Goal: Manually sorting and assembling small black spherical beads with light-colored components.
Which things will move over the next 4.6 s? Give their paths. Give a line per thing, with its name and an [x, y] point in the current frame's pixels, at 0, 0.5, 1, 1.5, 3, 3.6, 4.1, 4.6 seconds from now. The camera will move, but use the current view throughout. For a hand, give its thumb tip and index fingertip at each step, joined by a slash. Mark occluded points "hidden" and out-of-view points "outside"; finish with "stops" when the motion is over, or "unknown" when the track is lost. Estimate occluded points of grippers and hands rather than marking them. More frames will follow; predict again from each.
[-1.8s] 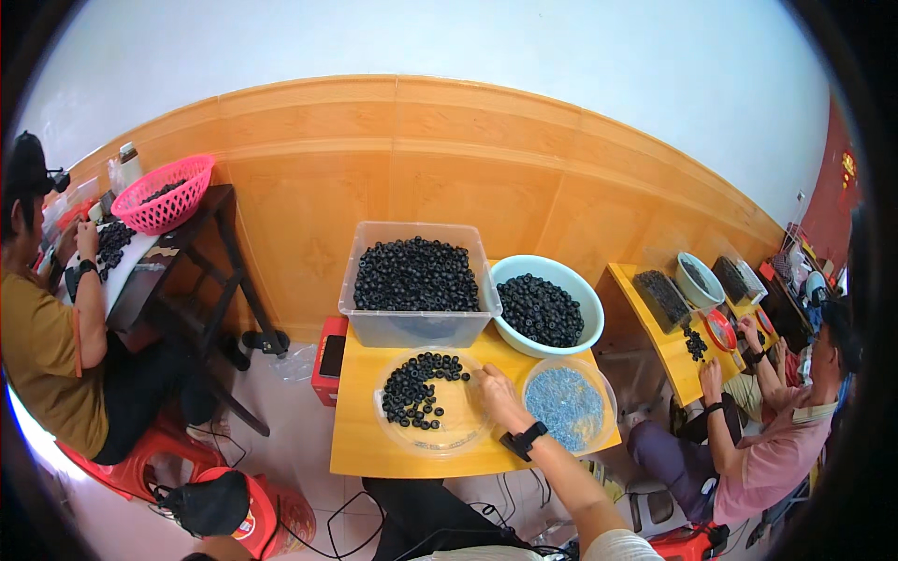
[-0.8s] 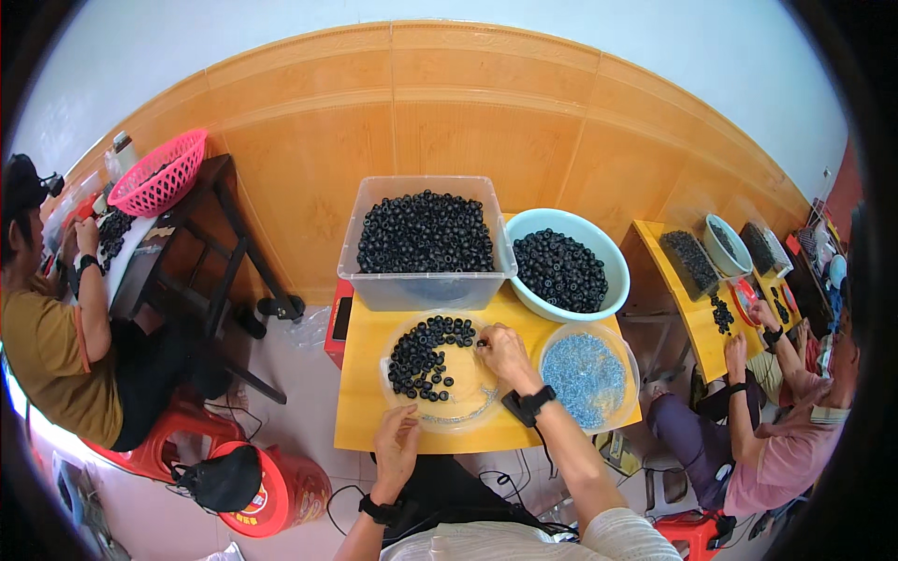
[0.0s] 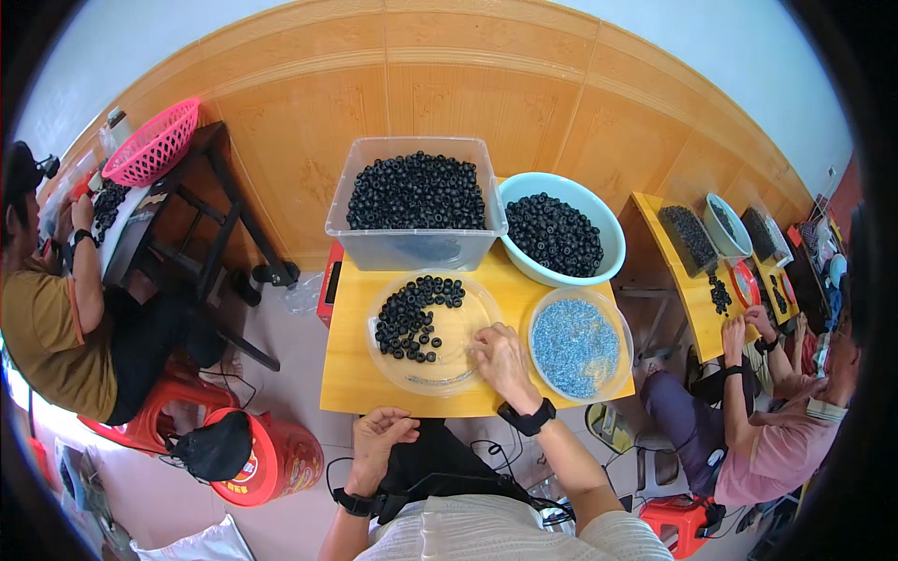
left hand: [408, 420]/[407, 414] [402, 420]/[403, 416] [411, 419]/[412, 415] [409, 415]/[411, 412] [425, 406]/[419, 393] [428, 409]/[420, 398] [433, 418]/[427, 404] [429, 421]/[422, 406]
right hand: [478, 350]/[478, 342] [472, 349]/[471, 342] [471, 350]/[468, 342] [470, 334]/[464, 326] [435, 389]/[431, 383] [429, 398]/[427, 394] [435, 401]/[432, 399] [459, 336]/[457, 333]

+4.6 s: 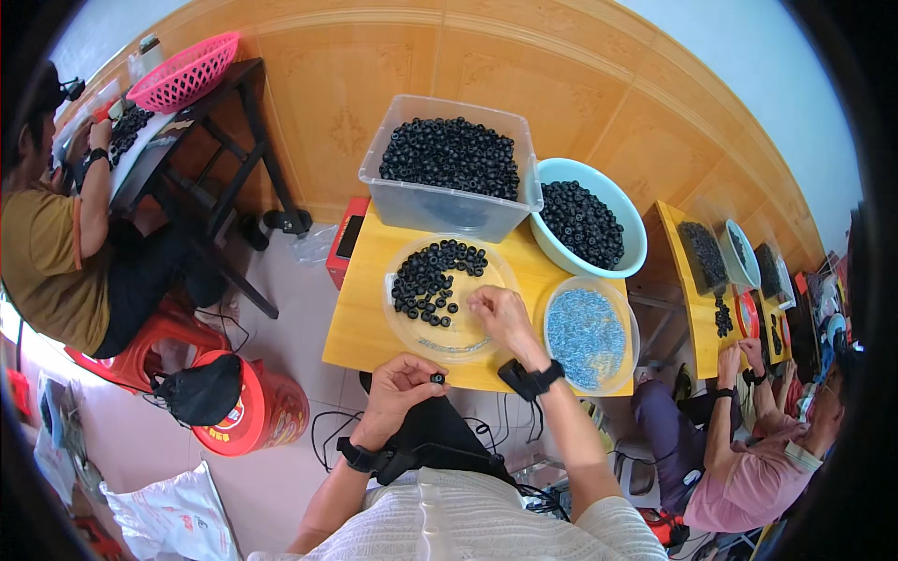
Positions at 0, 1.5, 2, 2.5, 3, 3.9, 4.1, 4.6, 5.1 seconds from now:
small dark insert piece: hidden [452, 347] [443, 368] [454, 361] hidden hidden hidden hidden hidden
right hand: [477, 306]/[475, 303] [458, 353]/[451, 338] [451, 367]/[444, 352] [462, 360]/[458, 346] [453, 376]/[442, 363] [450, 380]/[450, 374] [457, 374]/[455, 370] [461, 381]/[461, 370] [536, 280]/[533, 277]

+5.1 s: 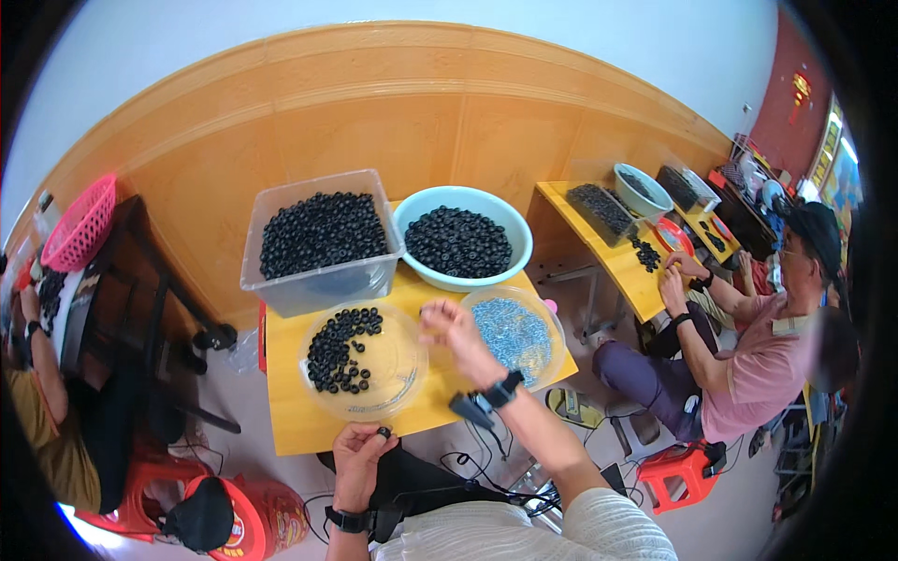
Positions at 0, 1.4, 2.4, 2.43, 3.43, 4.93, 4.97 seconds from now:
right hand: [426, 316]/[424, 314] [391, 430]/[383, 423] [404, 434]/[392, 429] [405, 432]/[393, 426] [398, 437]/[392, 432] [388, 441]/[390, 430] [389, 440]/[391, 429]

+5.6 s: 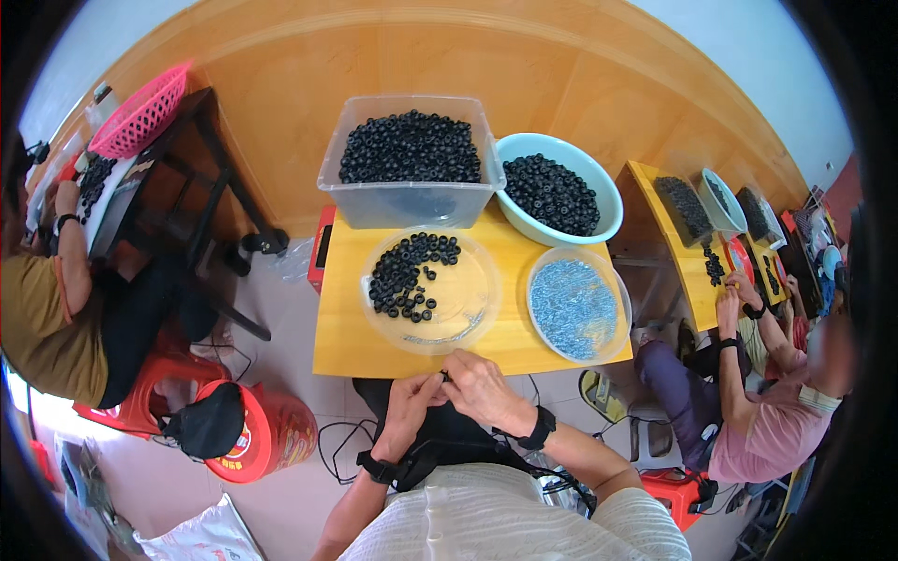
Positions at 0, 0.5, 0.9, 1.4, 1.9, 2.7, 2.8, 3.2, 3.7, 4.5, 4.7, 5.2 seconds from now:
black round bead: [453, 259] [453, 259] [453, 259] [453, 259] [455, 269] [426, 382] [428, 383] [423, 386] [420, 385] [424, 384] [427, 384] [418, 375]
left hand: [437, 376]/[446, 389] [435, 377]/[446, 382] [422, 377]/[427, 367] [424, 375]/[430, 367] [425, 377]/[433, 370] [426, 389]/[425, 376] [428, 390]/[427, 376] [425, 393]/[423, 380] [422, 393]/[420, 380] [423, 391]/[422, 379] [426, 391]/[424, 379] [418, 382]/[417, 369]
right hand: [450, 382]/[453, 371] [447, 378]/[452, 369] [506, 250]/[507, 236] [477, 317]/[472, 312] [459, 272]/[454, 262] [469, 325]/[467, 321] [482, 299]/[479, 294] [472, 294]/[468, 291] [473, 291]/[467, 283] [460, 300]/[459, 296] stops

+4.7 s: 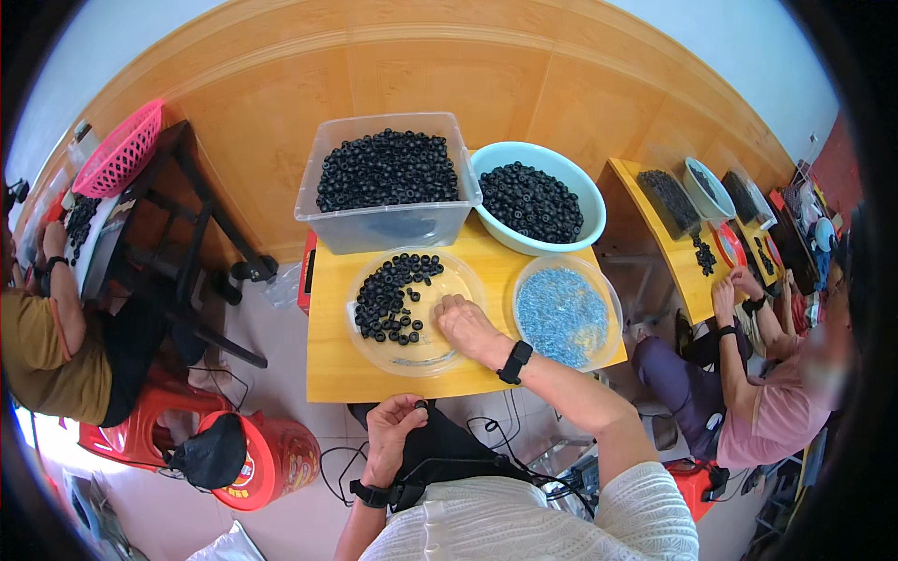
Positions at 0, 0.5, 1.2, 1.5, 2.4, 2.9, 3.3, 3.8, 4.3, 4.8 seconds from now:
black round bead: [421, 405] [411, 397] [420, 407] [413, 408] [402, 411] [403, 411] [414, 393] stops
small dark insert piece: hidden hidden hidden hidden hidden hidden [437, 371] [433, 381] [428, 392] [441, 390]
left hand: [421, 411]/[419, 399] [412, 404]/[410, 391] [421, 411]/[420, 399] [412, 410]/[411, 398] [399, 413]/[397, 402] [398, 415]/[396, 405] [410, 396]/[410, 385] stops
right hand: [447, 321]/[446, 317] [453, 323]/[447, 318] [428, 402]/[428, 397] [431, 375]/[432, 375] [430, 278]/[424, 274] [434, 308]/[427, 308] [443, 371]/[432, 369] [434, 388]/[428, 382] [437, 394]/[426, 384] [442, 396]/[431, 388]

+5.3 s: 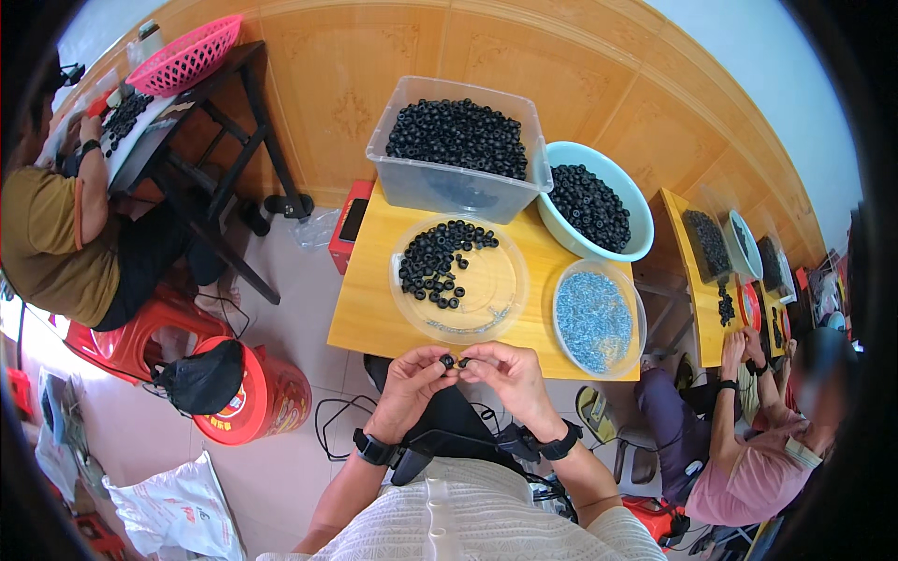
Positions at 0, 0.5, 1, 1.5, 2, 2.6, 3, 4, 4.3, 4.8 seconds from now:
black round bead: [448, 360] [453, 364] [453, 363] [456, 365] [457, 364] [460, 355] [463, 355] [521, 336] hidden hidden
left hand: [437, 365]/[443, 350] [448, 370]/[451, 356] [448, 369]/[451, 355] [454, 373]/[455, 359] [453, 372]/[453, 357] [458, 362]/[458, 352] [458, 359]/[457, 351] [473, 388]/[482, 403] [454, 409]/[458, 414] [448, 413]/[453, 415]
right hand: [470, 365]/[462, 353] [470, 367]/[464, 355] [474, 364]/[468, 353] [469, 368]/[465, 361] [469, 362]/[468, 354] [472, 355]/[472, 352] [468, 368]/[468, 350] [522, 342]/[524, 333] [555, 314]/[561, 306] [520, 360]/[529, 367]

